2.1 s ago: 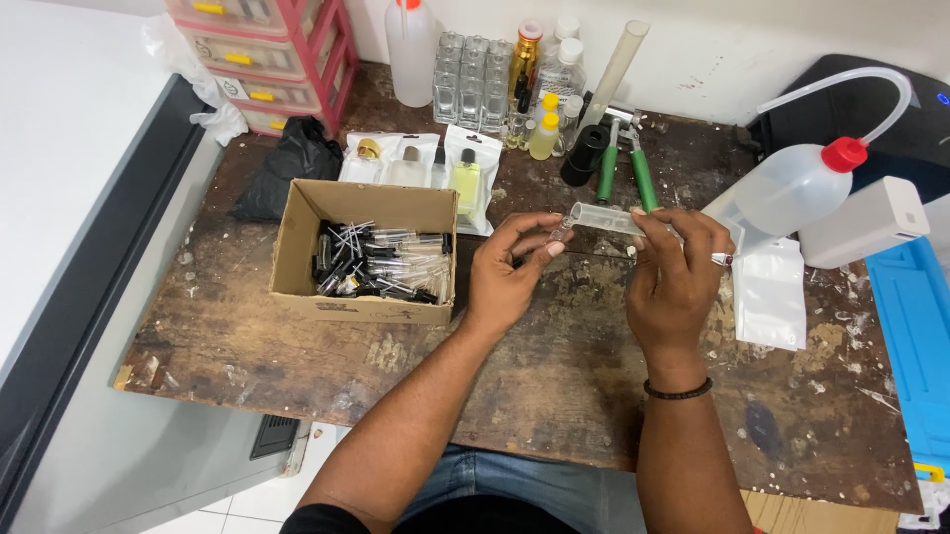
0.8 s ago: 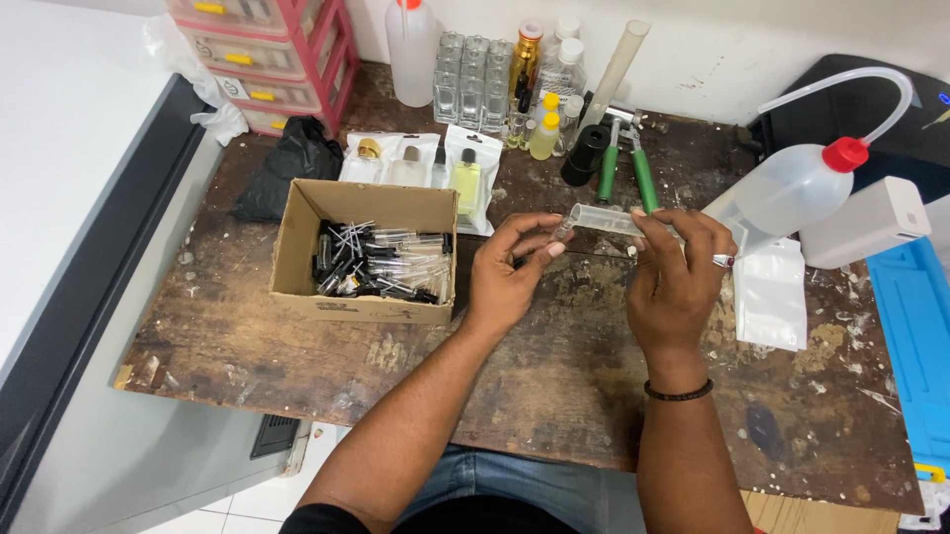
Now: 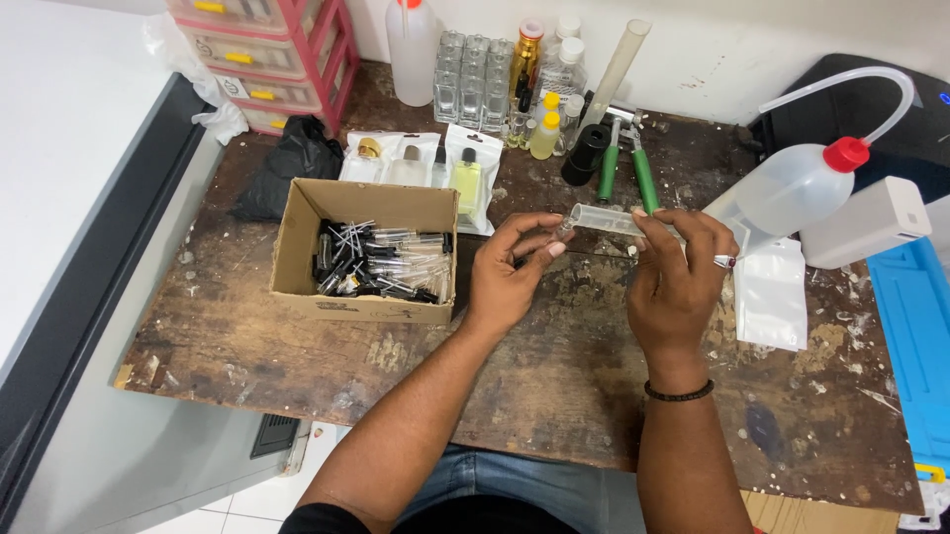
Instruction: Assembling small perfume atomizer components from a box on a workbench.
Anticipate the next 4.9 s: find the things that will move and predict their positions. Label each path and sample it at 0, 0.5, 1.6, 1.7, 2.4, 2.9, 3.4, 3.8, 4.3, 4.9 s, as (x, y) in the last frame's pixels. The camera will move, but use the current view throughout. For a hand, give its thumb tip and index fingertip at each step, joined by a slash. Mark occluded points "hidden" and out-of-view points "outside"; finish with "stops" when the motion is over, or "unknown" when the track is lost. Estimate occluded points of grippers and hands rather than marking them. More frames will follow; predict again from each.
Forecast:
clear plastic graduated cylinder: (641, 225) (641, 226) (641, 227) (640, 227) (583, 234) (587, 231) (578, 233) stops
small clear glass vial: (557, 239) (558, 239) (557, 239) (556, 239) (542, 225) (535, 221) (532, 219) (534, 221) (541, 229) (546, 241)
black atomizer sprayer with dip tube: hidden hidden hidden hidden hidden hidden hidden (601, 252) (604, 213) (570, 228)
left hand: (559, 245)/(556, 219) (560, 244)/(557, 218) (561, 244)/(557, 220) (560, 244)/(557, 218) (542, 231)/(538, 206) (535, 226)/(531, 202) (532, 224)/(529, 199) (535, 226)/(531, 202) (546, 233)/(539, 211) (556, 244)/(552, 220)
right hand: (643, 230)/(634, 216) (643, 230)/(634, 217) (643, 231)/(634, 218) (641, 230)/(633, 218) (578, 242)/(595, 216) (587, 238)/(616, 208) (524, 296)/(521, 290) (604, 259)/(594, 250) (599, 212)/(587, 212) (578, 229)/(554, 220)

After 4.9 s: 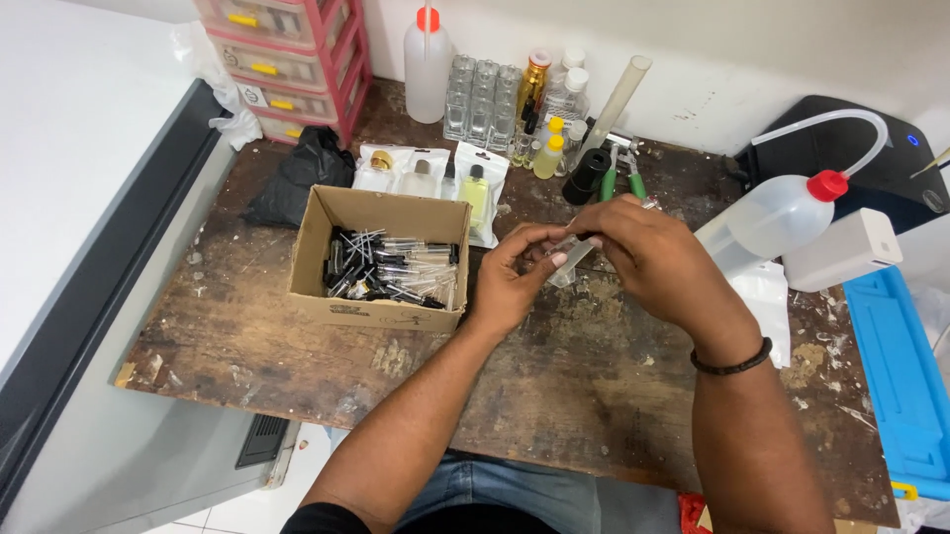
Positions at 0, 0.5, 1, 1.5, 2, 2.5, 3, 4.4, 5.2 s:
small clear glass vial: (555, 251) (563, 253) (556, 256) (559, 264) (578, 283) (574, 286) (574, 280) hidden hidden
black atomizer sprayer with dip tube: (582, 237) (585, 227) (583, 238) (582, 245) (592, 250) (589, 253) (590, 246) hidden (502, 203)
left hand: (565, 254)/(562, 231) (570, 258)/(559, 221) (571, 267)/(565, 236) (573, 270)/(564, 249) (571, 283)/(584, 269) (567, 287)/(581, 274) (565, 281)/(568, 289) (511, 263)/(516, 272) (510, 260)/(515, 269)
right hand: (590, 239)/(568, 230) (579, 229)/(576, 211) (578, 243)/(578, 232) (575, 254)/(576, 240) (592, 244)/(586, 219) (604, 239)/(593, 224) (606, 233)/(594, 219) (509, 201)/(504, 198) (503, 201)/(503, 197)

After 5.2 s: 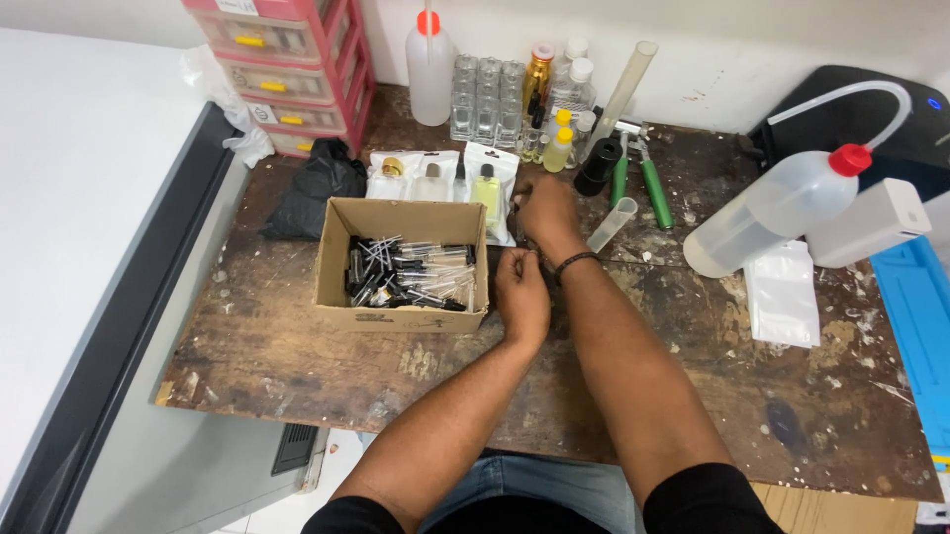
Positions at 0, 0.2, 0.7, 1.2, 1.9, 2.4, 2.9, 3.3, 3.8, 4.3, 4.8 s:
small clear glass vial: hidden hidden hidden hidden hidden (537, 250) (595, 248) (599, 246) (602, 249) (597, 255) (580, 233)
black atomizer sprayer with dip tube: hidden hidden hidden hidden hidden (549, 214) (583, 239) (558, 227) (562, 237) (574, 251) (565, 238)
left hand: (531, 257)/(537, 265) (529, 256)/(536, 264) (559, 244)/(556, 231) (563, 238)/(560, 237) (566, 239)/(564, 237) (516, 227)/(541, 230) (579, 251)/(573, 233) (554, 234)/(559, 225) (559, 236)/(565, 229) (590, 261)/(590, 240) (577, 245)/(570, 227)
right hand: (519, 197)/(518, 194) (524, 183)/(521, 176) (428, 277)/(435, 280) (425, 263)/(436, 260) (423, 260)/(434, 267) (542, 240)/(550, 220) (583, 254)/(590, 252) (597, 251)/(607, 223) (591, 256)/(610, 234) (604, 250)/(626, 230) (614, 243)/(638, 221)

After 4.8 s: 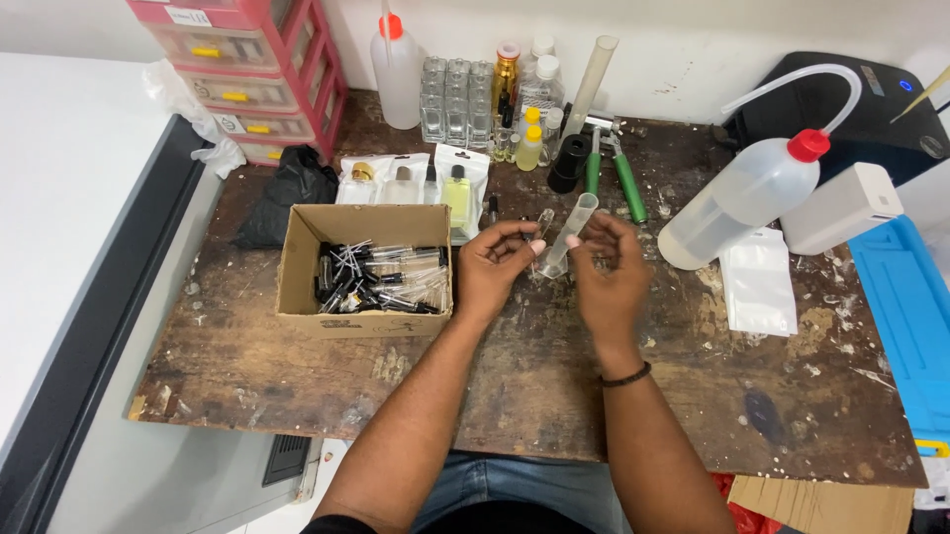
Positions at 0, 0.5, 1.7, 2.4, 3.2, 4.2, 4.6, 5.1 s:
clear plastic graduated cylinder: (568, 234) (595, 225) (618, 207) stops
black atomizer sprayer with dip tube: (525, 237) (521, 218) stops
right hand: (572, 241)/(594, 217) (582, 226)/(598, 205) (610, 213)/(602, 197) stops

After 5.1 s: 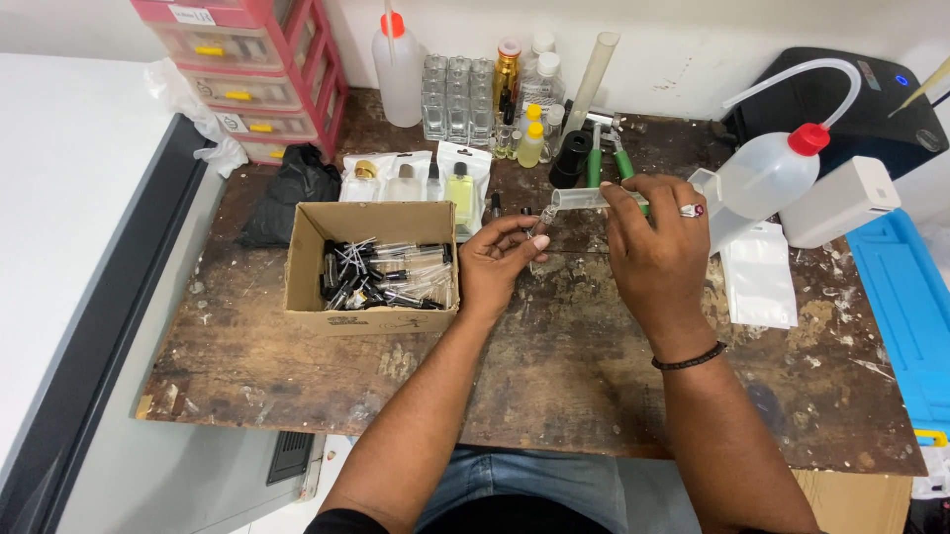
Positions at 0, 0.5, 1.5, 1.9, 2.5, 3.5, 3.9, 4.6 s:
clear plastic graduated cylinder: (623, 197) (624, 197) (578, 221) (577, 225) (584, 245) (595, 244) (596, 245) (589, 241)
small clear glass vial: (542, 221) (542, 222) (540, 224) (541, 225) (550, 223) (576, 213) (574, 214) (565, 220)
black atomizer sprayer with dip tube: (525, 212) (526, 213) (526, 214) (529, 213) (533, 211) (547, 197) (547, 197) (547, 208)
left hand: (544, 238)/(533, 220) (544, 239)/(533, 219) (544, 238)/(533, 219) (546, 239)/(537, 219) (550, 239)/(540, 219) (551, 215)/(567, 198) (550, 218)/(568, 202) (565, 237)/(556, 216)
right hand: (616, 200)/(605, 188) (616, 203)/(607, 189) (577, 223)/(594, 207) (575, 226)/(593, 209) (578, 249)/(592, 227) (593, 250)/(604, 230) (591, 250)/(601, 230) (585, 247)/(599, 228)

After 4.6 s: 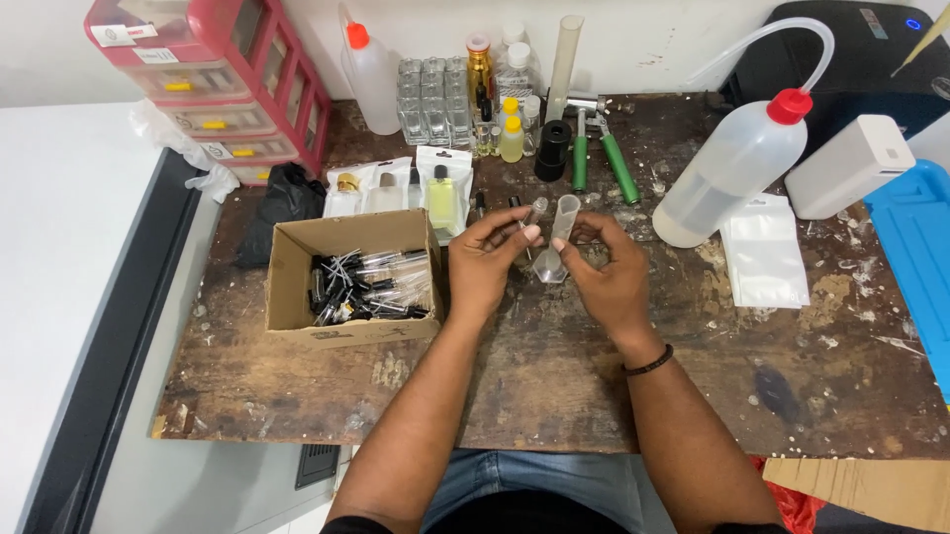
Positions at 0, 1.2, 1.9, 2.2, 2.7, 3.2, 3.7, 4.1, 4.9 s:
clear plastic graduated cylinder: (560, 234) (597, 199) (602, 199) (602, 199) (606, 199) (606, 199) (608, 198) (609, 198) (591, 224)
right hand: (556, 242)/(568, 220) (589, 207)/(581, 194) (596, 206)/(587, 193) (598, 205)/(587, 194) (596, 204)/(587, 194) (597, 203)/(588, 194) (598, 202)/(590, 196) (603, 202)/(591, 197) (577, 224)/(581, 207)

